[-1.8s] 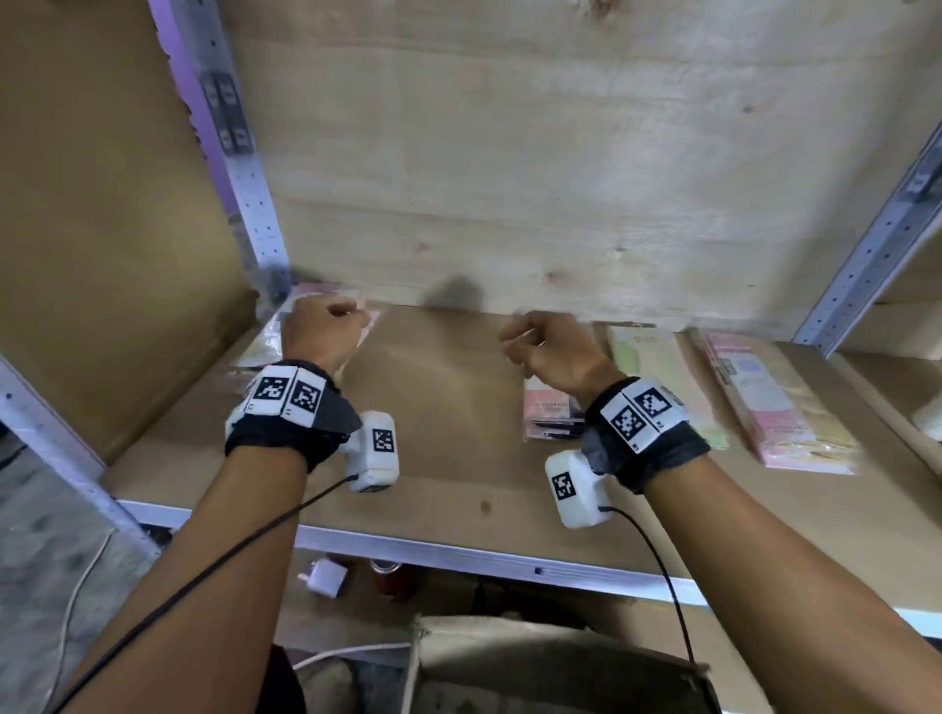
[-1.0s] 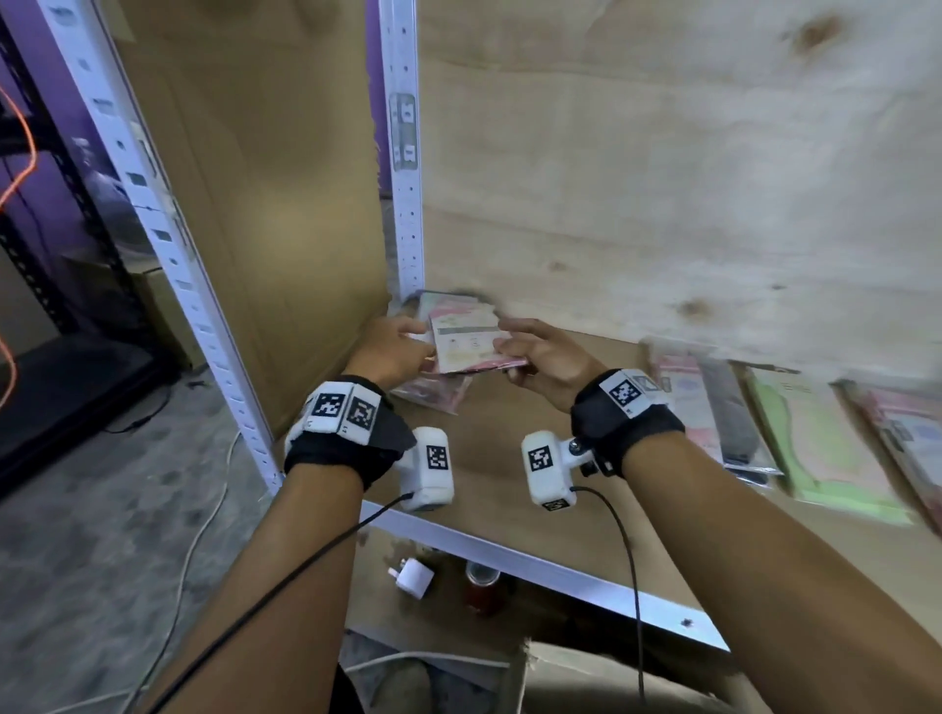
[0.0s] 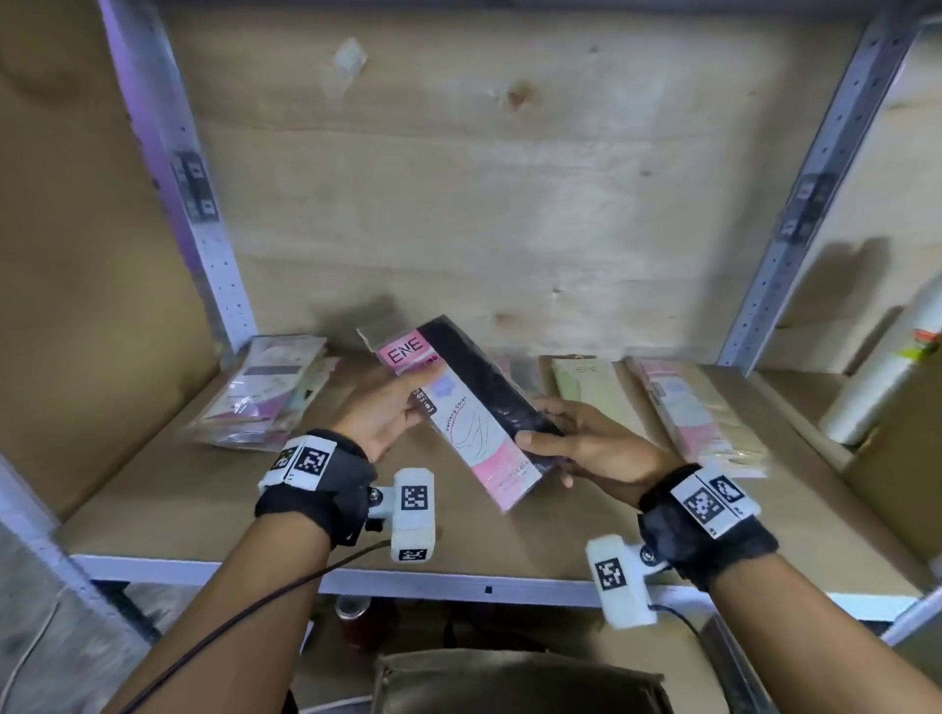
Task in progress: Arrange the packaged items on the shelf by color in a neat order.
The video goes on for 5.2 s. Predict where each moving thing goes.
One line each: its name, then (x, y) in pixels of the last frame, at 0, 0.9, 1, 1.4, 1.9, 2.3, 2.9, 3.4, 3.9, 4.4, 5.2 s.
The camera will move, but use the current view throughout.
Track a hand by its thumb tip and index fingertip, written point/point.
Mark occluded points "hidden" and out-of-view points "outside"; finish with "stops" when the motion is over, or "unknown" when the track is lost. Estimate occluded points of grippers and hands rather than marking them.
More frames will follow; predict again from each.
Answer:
pink-labelled pack of black stockings: (462, 409) (528, 432) (523, 431) (521, 428) (533, 373) (532, 387) (547, 366) (534, 361) (522, 361) (512, 392) (512, 394)
left hand: (443, 368)/(443, 364) (453, 331)/(445, 374) (449, 330)/(460, 365) (412, 355)/(432, 391) (533, 435)/(530, 428) (520, 435)/(526, 425) (508, 405)/(522, 407) (503, 406)/(491, 405) (494, 392)/(486, 392) (485, 418)/(474, 416) (482, 409)/(468, 415)
right hand: (515, 439)/(502, 421) (591, 457)/(573, 428) (590, 456)/(571, 428) (584, 444)/(566, 427) (548, 424)/(559, 400) (526, 428)/(526, 449) (544, 432)/(543, 448) (540, 417)/(556, 439) (552, 390)/(556, 397) (538, 408)/(546, 417) (537, 409)/(550, 415)

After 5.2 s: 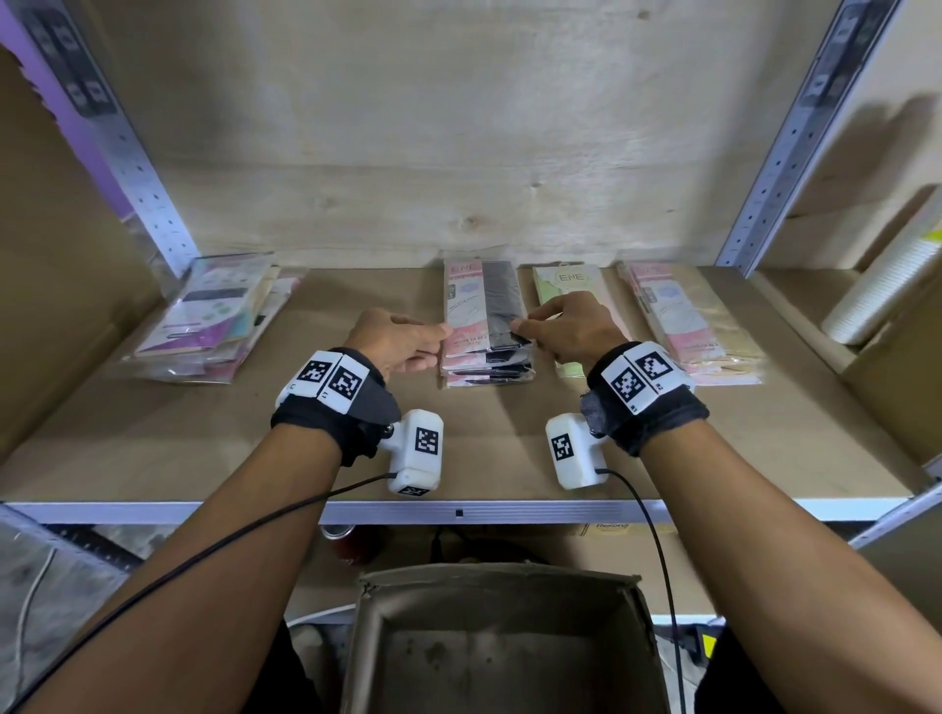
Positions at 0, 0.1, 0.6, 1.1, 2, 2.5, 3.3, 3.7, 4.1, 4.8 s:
purple-labelled pack of beige stockings: (208, 303) (208, 303) (208, 303) (173, 303) (235, 263) (400, 302) (502, 389) (513, 407) (507, 406) (479, 397)
left hand: (450, 326)/(436, 334) (432, 308)/(419, 322) (237, 281)/(245, 286) (146, 329)/(162, 327) (240, 279)/(238, 275) (393, 285)/(398, 284) (408, 280)/(408, 289) (413, 271)/(405, 322) (407, 277)/(401, 328) (389, 276)/(397, 315)
right hand: (511, 323)/(526, 329) (515, 308)/(534, 312) (422, 279)/(424, 283) (241, 318)/(239, 316) (334, 231)/(330, 238) (454, 305)/(444, 306) (527, 378)/(512, 367) (538, 395)/(518, 378) (543, 393)/(520, 378) (531, 383)/(506, 365)

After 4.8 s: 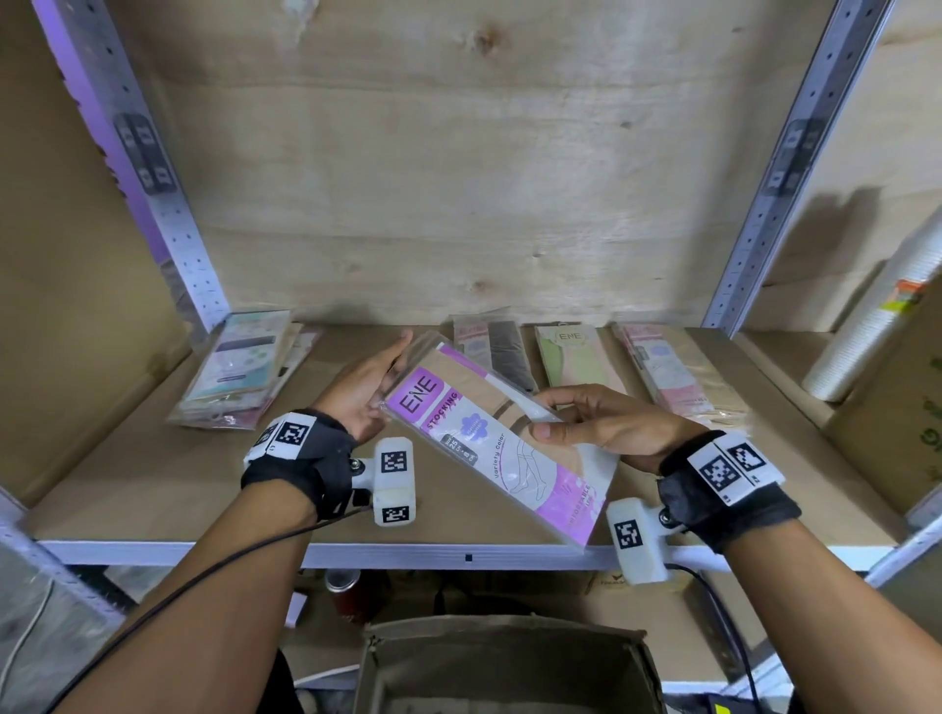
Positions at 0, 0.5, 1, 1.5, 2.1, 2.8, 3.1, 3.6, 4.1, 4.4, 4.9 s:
purple-labelled pack of beige stockings: (497, 437) (466, 360) (405, 355) (392, 383) (391, 382) (379, 407) stops
blue-labelled pack of fishnet stockings: (241, 355) (241, 355) (241, 355) (241, 355) (241, 355) (241, 355) (239, 352) (281, 358) (382, 348) (452, 401) (479, 431)
left hand: (409, 334)/(414, 368) (423, 349)/(430, 369) (379, 384)/(371, 374) (368, 403)/(364, 398) (366, 402)/(364, 399) (236, 346)/(228, 332) (224, 380)/(216, 362) (247, 392)/(254, 359) (344, 315)/(348, 319) (405, 349)/(404, 353) (410, 336)/(408, 347)
right hand: (536, 431)/(512, 415) (486, 366)/(487, 355) (424, 369)/(437, 350) (418, 401)/(425, 380) (412, 401)/(419, 382) (329, 365)/(322, 357) (263, 357)/(274, 349) (312, 345)/(308, 340) (398, 310)/(397, 322) (456, 392)/(441, 387) (499, 418)/(492, 417)

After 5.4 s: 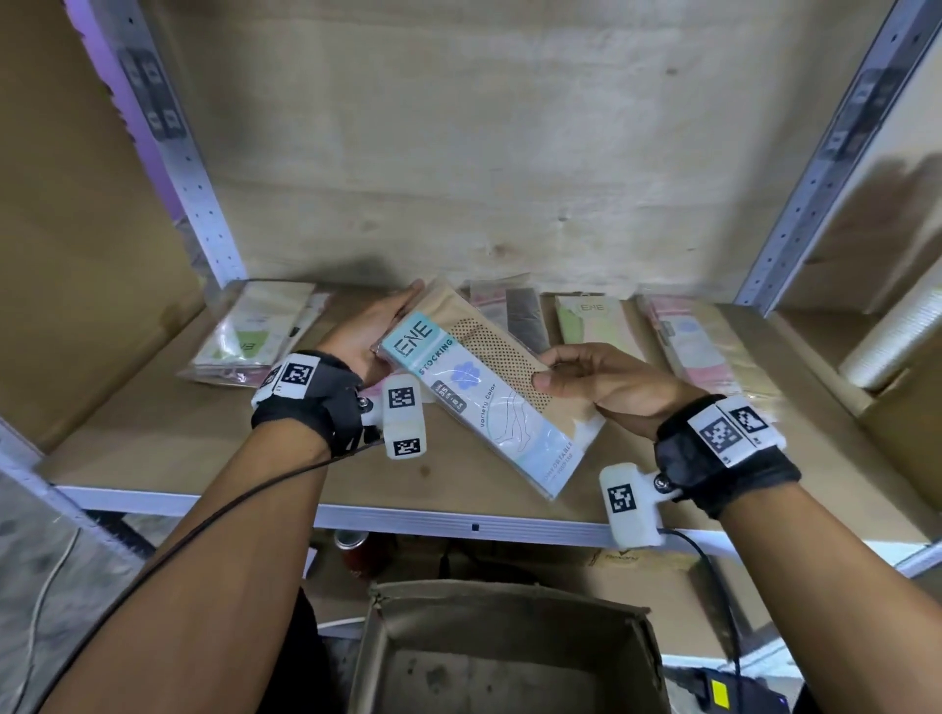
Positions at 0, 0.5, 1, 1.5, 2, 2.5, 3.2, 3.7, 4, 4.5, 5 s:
blue-labelled pack of fishnet stockings: (490, 389) (494, 341) (436, 308) (383, 320) (392, 340) (394, 342) (410, 349) stops
green pack of white foot socks: (255, 325) (255, 325) (255, 325) (255, 325) (255, 325) (255, 325) (251, 317) (268, 322) (287, 307) (341, 297) (439, 324)
left hand: (427, 284)/(437, 313) (480, 347)/(484, 359) (421, 335)/(430, 331) (377, 338)/(367, 339) (375, 357)/(371, 352) (377, 363)/(377, 353) (239, 326)/(218, 302) (215, 342)/(220, 334) (241, 335)/(255, 302) (313, 263)/(314, 279) (410, 310)/(409, 310)
right hand: (540, 387)/(525, 380) (530, 360)/(535, 345) (464, 333)/(474, 326) (421, 353)/(430, 327) (437, 360)/(440, 348) (429, 363)/(438, 347) (305, 340)/(306, 333) (296, 348)/(299, 328) (323, 291)/(311, 294) (380, 300)/(382, 298) (464, 343)/(453, 340)

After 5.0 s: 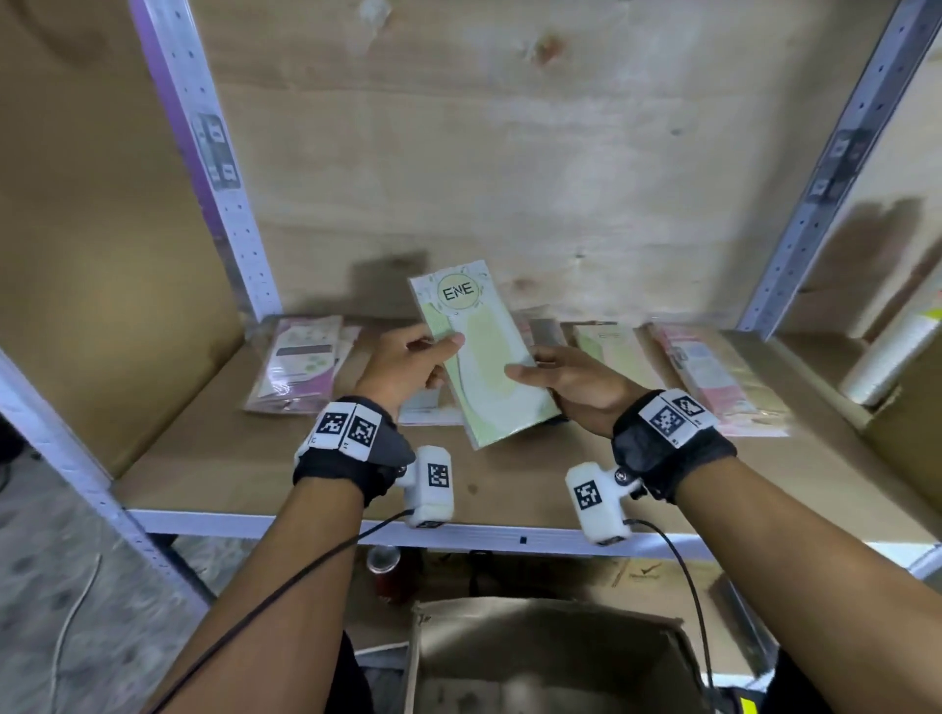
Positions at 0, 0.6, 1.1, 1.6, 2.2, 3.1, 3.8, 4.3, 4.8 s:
pink-labelled pack of black stockings: (542, 336) (542, 336) (542, 336) (542, 336) (542, 336) (548, 353) (536, 355) stops
green pack of white foot socks: (483, 353) (600, 337) (627, 345) (635, 364) (637, 368) (620, 355) stops
left hand: (458, 341)/(455, 341) (579, 366)/(565, 346) (613, 361)/(587, 350) (620, 383)/(579, 354) (615, 354)/(590, 337) (530, 379)/(511, 388) (499, 358)/(489, 370) (334, 335)/(333, 341) (272, 377)/(259, 393)
right hand: (509, 370)/(496, 367) (629, 371)/(620, 349) (652, 379)/(660, 357) (666, 391)/(669, 377) (664, 378)/(669, 363) (573, 379)/(576, 371) (576, 376)/(579, 363) (482, 355)/(474, 350) (323, 382)/(326, 374)

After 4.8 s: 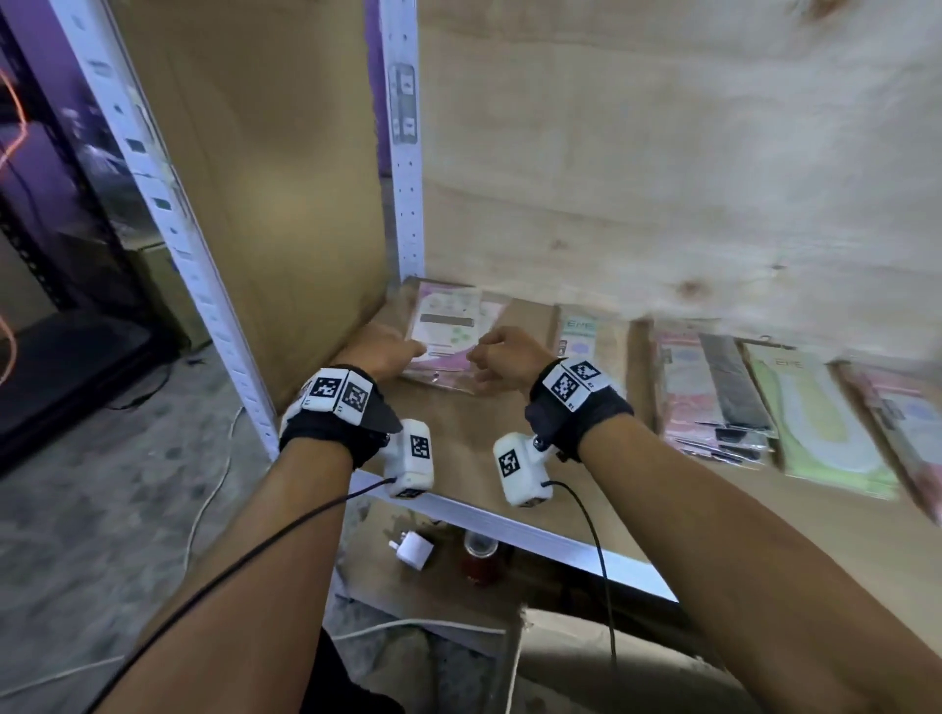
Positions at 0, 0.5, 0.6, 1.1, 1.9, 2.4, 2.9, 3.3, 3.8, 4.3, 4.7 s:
purple-labelled pack of beige stockings: (445, 331) (477, 329) (491, 327) (554, 319) (669, 442) (730, 464) (731, 464) (731, 466) (746, 398) (657, 342) (605, 338)
left hand: (421, 344)/(404, 357) (426, 364)/(451, 331) (450, 358)/(466, 325) (568, 280)/(560, 274) (634, 302)/(618, 291) (660, 313)/(628, 361) (675, 324)/(657, 362) (667, 325)/(658, 365) (721, 364)/(699, 404) (653, 345)/(647, 341) (603, 362)/(595, 357)
right hand: (471, 359)/(477, 352) (526, 347)/(525, 326) (545, 336)/(544, 316) (662, 280)/(644, 297) (729, 444)/(698, 434) (807, 468)/(771, 452) (818, 477)/(792, 469) (814, 478)/(791, 475) (807, 417)/(796, 405) (731, 400)/(728, 391) (654, 375)/(669, 375)

